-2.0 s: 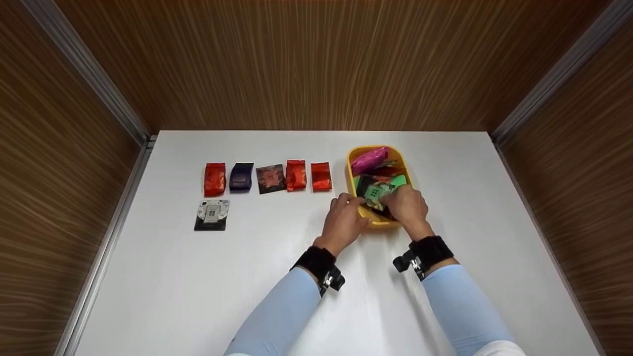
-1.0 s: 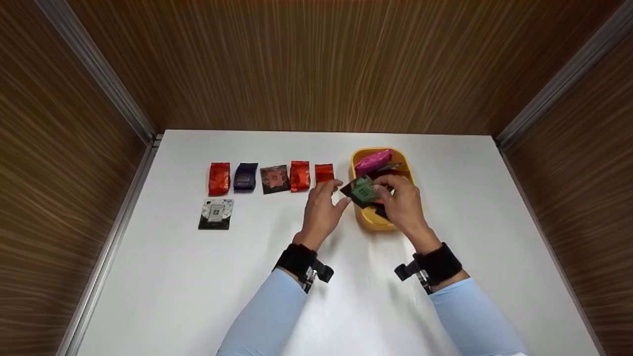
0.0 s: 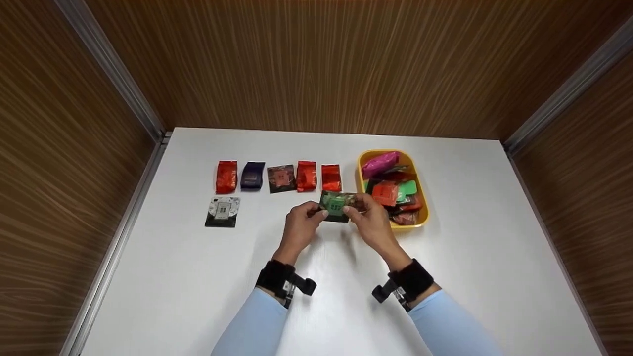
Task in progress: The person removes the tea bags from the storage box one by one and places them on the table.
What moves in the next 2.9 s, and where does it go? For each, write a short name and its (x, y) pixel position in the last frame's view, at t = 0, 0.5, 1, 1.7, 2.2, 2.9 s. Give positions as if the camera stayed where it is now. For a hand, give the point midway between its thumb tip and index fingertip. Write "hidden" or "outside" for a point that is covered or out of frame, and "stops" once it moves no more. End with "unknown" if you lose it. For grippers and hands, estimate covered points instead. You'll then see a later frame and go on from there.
light green and black square tea bag: (337, 206) (319, 213) (270, 213) (257, 211) (255, 210) (247, 202)
left hand: (332, 210) (313, 211) (267, 213) (251, 212) (248, 209) (281, 202)
right hand: (352, 202) (333, 216) (334, 226) (339, 229) (339, 231) (355, 215)

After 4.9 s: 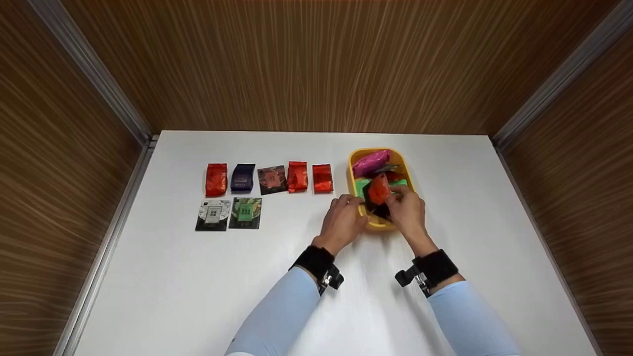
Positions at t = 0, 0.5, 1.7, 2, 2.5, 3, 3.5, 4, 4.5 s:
orange-red square tea bag: (377, 191) (360, 185) (309, 206) (288, 209) (281, 215) (281, 213) (283, 212) (284, 213) (278, 212)
left hand: (370, 205) (350, 184) (305, 208) (286, 212) (273, 213) (269, 213) (291, 213) (288, 214) (314, 199)
right hand: (394, 190) (384, 184) (331, 211) (333, 213) (333, 217) (333, 218) (334, 219) (335, 219) (354, 203)

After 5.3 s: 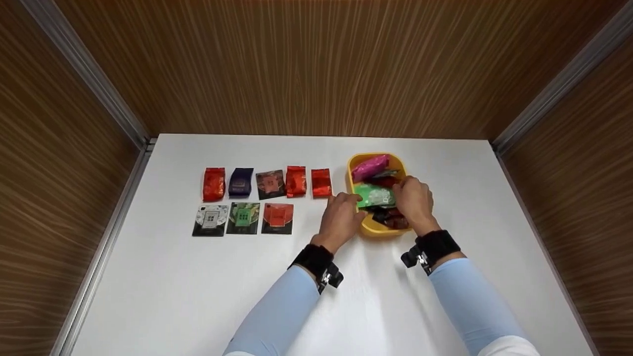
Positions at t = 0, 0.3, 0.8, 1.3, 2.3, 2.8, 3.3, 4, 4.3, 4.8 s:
white and black square tea bag: hidden hidden hidden (373, 204) (382, 210) (369, 205) (338, 209) (302, 226) (309, 227) (311, 225)
bright green long tea packet: (375, 195) (377, 194) (372, 192) (376, 208) stops
left hand: (368, 203) (371, 206) (370, 207) (370, 208) (369, 204) (361, 194) (336, 200) (302, 216) stops
right hand: (404, 187) (402, 190) (402, 191) (393, 196) (408, 194) (386, 188) (360, 189) (329, 219) (333, 223) (336, 226)

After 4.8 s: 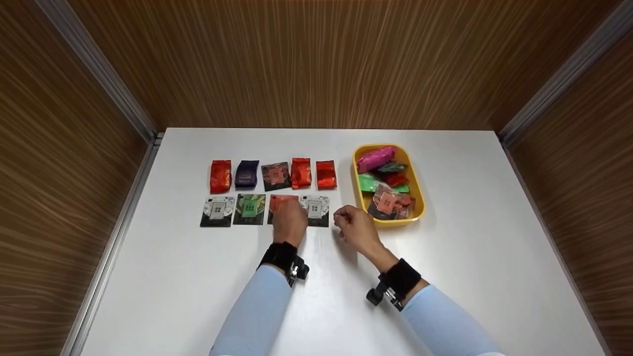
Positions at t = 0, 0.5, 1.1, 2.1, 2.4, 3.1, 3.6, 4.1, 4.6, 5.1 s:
pink and brown square tea bag: (385, 203) (385, 203) (385, 203) (384, 198) (384, 198) (367, 184) (341, 186) (335, 198) (337, 199) (347, 208)
left hand: (307, 210) (305, 204) (307, 199) (378, 196) (379, 198) (361, 182) (338, 196) (332, 207) (332, 206) (340, 210)
right hand: (341, 216) (342, 217) (348, 212) (396, 192) (399, 190) (385, 180) (361, 183) (348, 209) (364, 203) (370, 206)

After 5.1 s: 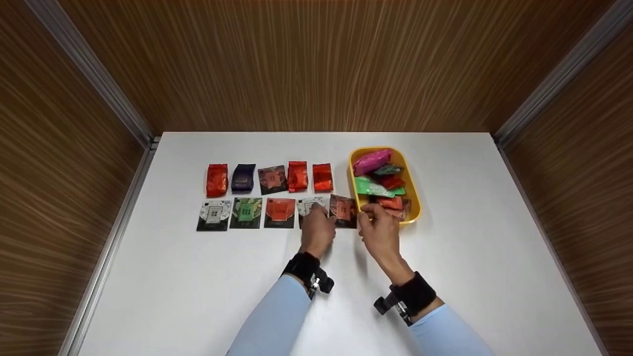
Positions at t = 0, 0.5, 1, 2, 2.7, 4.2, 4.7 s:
dark green square tea bag: (388, 169) (388, 169) (388, 169) (388, 169) (382, 173) (333, 196) (308, 212)
left hand: (336, 213) (334, 213) (345, 209) (372, 202) (373, 196) (326, 192) (300, 207)
right hand: (366, 209) (367, 211) (369, 207) (394, 178) (389, 173) (352, 205) (346, 211)

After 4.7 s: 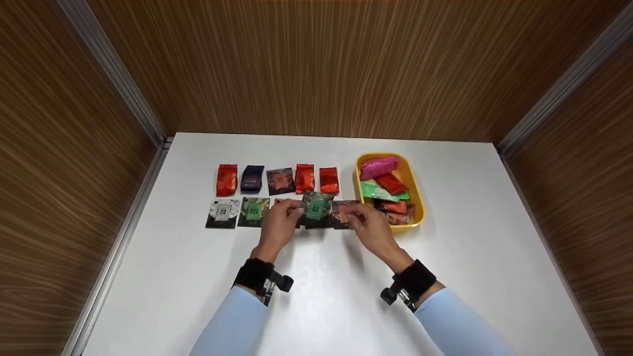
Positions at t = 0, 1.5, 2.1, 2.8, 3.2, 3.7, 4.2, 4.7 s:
dark green square tea bag: (316, 209) (217, 243) (223, 236) stops
red and black square tea bag: (393, 207) (393, 207) (393, 207) (393, 207) (383, 203) (384, 203) (401, 201) (391, 193)
left hand: (308, 207) (204, 246) (242, 218) (352, 205) (378, 203) (380, 208) (380, 205) (375, 196)
right hand: (352, 212) (357, 215) (378, 201) (405, 192) (398, 201) (402, 195) (416, 189) (402, 180)

